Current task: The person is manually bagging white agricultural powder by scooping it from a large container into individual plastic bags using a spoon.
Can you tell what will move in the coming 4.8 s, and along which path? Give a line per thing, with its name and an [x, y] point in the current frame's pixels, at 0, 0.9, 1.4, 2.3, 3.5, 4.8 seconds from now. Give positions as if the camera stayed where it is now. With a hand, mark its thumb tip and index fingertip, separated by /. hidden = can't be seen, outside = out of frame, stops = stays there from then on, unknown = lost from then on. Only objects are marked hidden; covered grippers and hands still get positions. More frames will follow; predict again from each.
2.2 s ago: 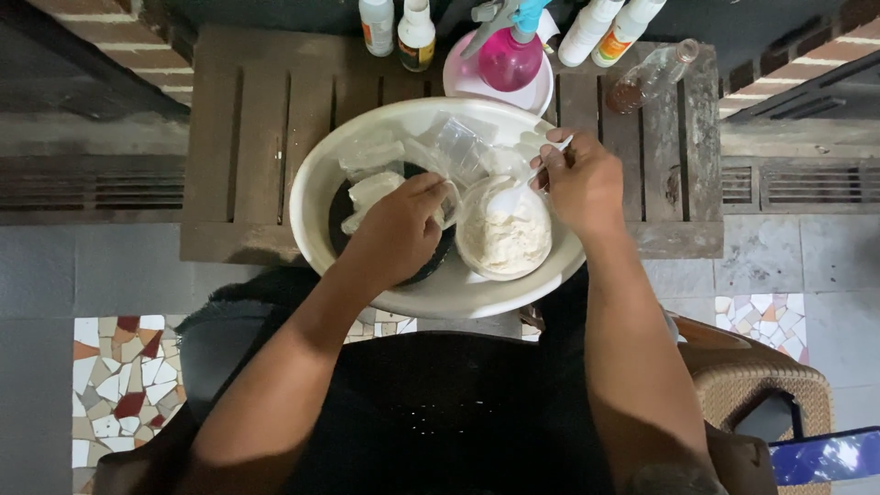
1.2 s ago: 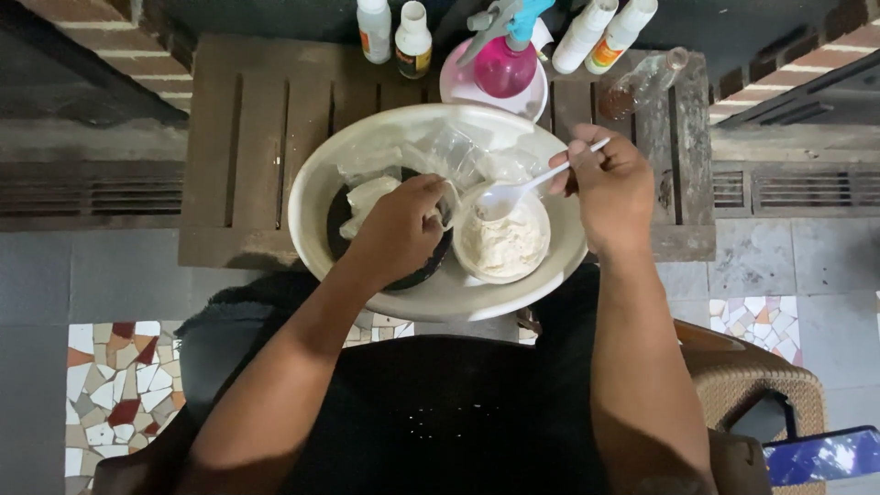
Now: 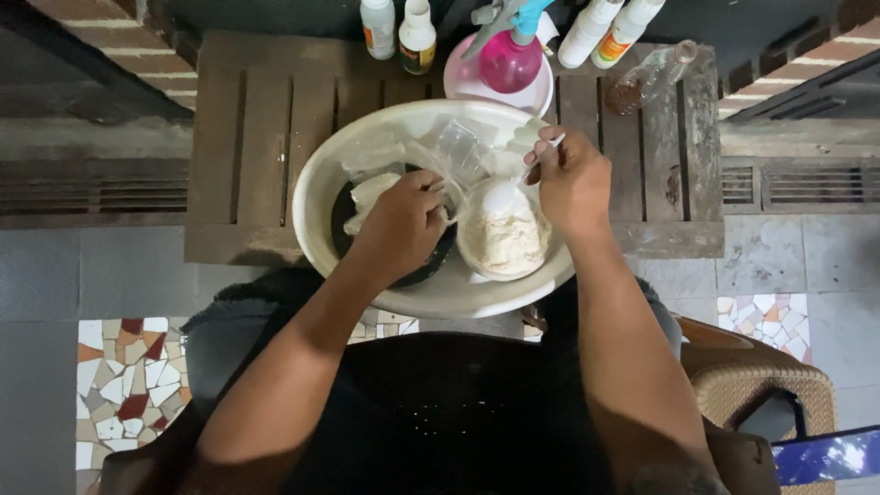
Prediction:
white plastic spoon: [521, 176] [538, 171] [486, 186] [512, 183] [527, 181] [523, 173]
right hand: [546, 142]/[543, 138] [573, 138]/[568, 133] [505, 170]/[509, 148] [521, 154]/[520, 150] [550, 144]/[548, 142] [540, 148]/[536, 142]

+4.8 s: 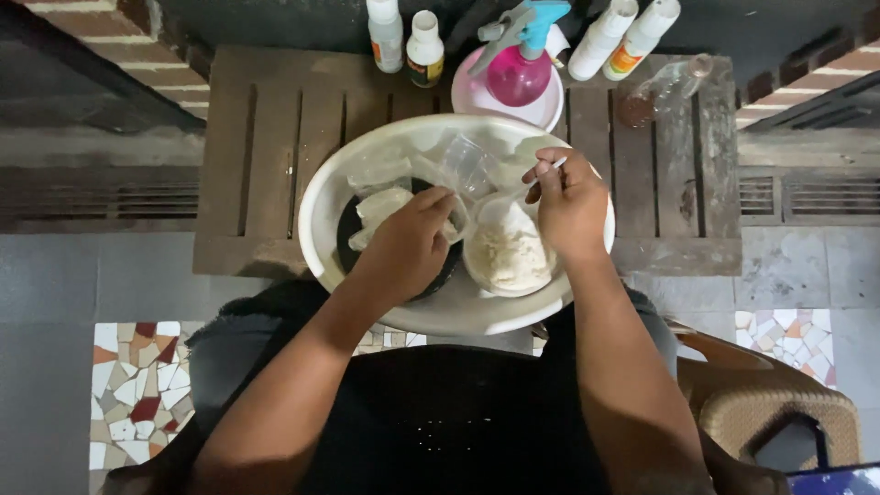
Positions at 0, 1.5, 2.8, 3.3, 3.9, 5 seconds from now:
white plastic spoon: [529, 188] [538, 195] [528, 200] [542, 191] [488, 209] [510, 203]
right hand: [548, 163]/[543, 157] [577, 156]/[567, 151] [539, 169]/[536, 164] [575, 153]/[569, 151] [503, 199]/[495, 193] [519, 178]/[511, 175]

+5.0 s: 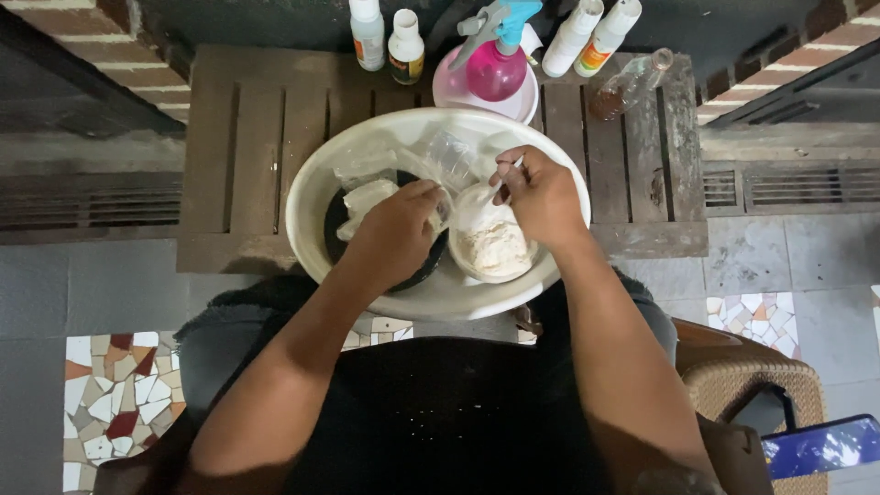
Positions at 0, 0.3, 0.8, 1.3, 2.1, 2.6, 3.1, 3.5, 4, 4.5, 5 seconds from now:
white plastic spoon: [492, 191] [503, 192] [521, 189] [525, 190] [511, 189] [524, 181] [525, 183] [539, 176] [529, 179] [457, 208] [520, 180]
right hand: [500, 167]/[493, 164] [514, 166]/[508, 163] [538, 157]/[534, 157] [545, 152]/[540, 154] [522, 161]/[521, 158] [546, 147]/[543, 147] [543, 149]/[542, 152] [563, 144]/[560, 147] [575, 140]/[567, 138] [470, 203]/[462, 190] [537, 148]/[535, 149]

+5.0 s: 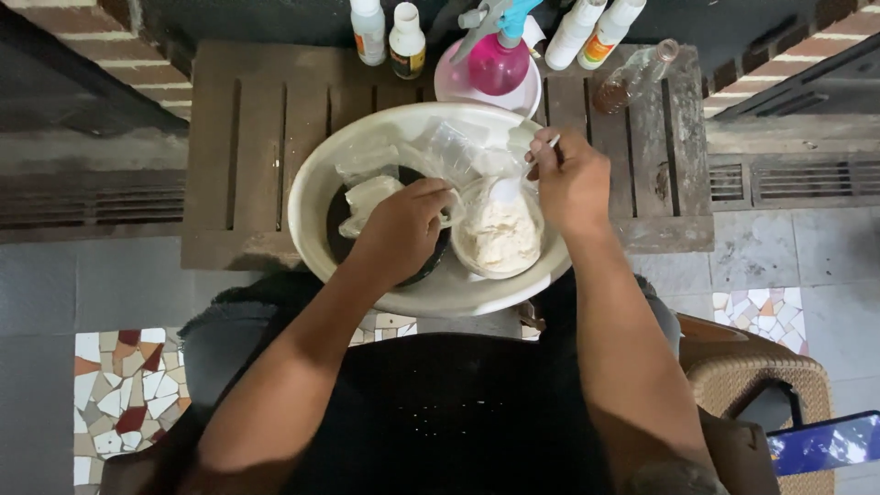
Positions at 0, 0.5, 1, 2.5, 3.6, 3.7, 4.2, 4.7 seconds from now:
white plastic spoon: [523, 175] [526, 175] [532, 175] [532, 182] [507, 183] [476, 192] [531, 170] [521, 178]
right hand: [539, 142]/[538, 143] [547, 138]/[543, 147] [575, 135]/[563, 136] [553, 141]/[551, 142] [540, 155]/[539, 148] [482, 189]/[476, 173] [556, 139]/[549, 139] [541, 145]/[537, 149]

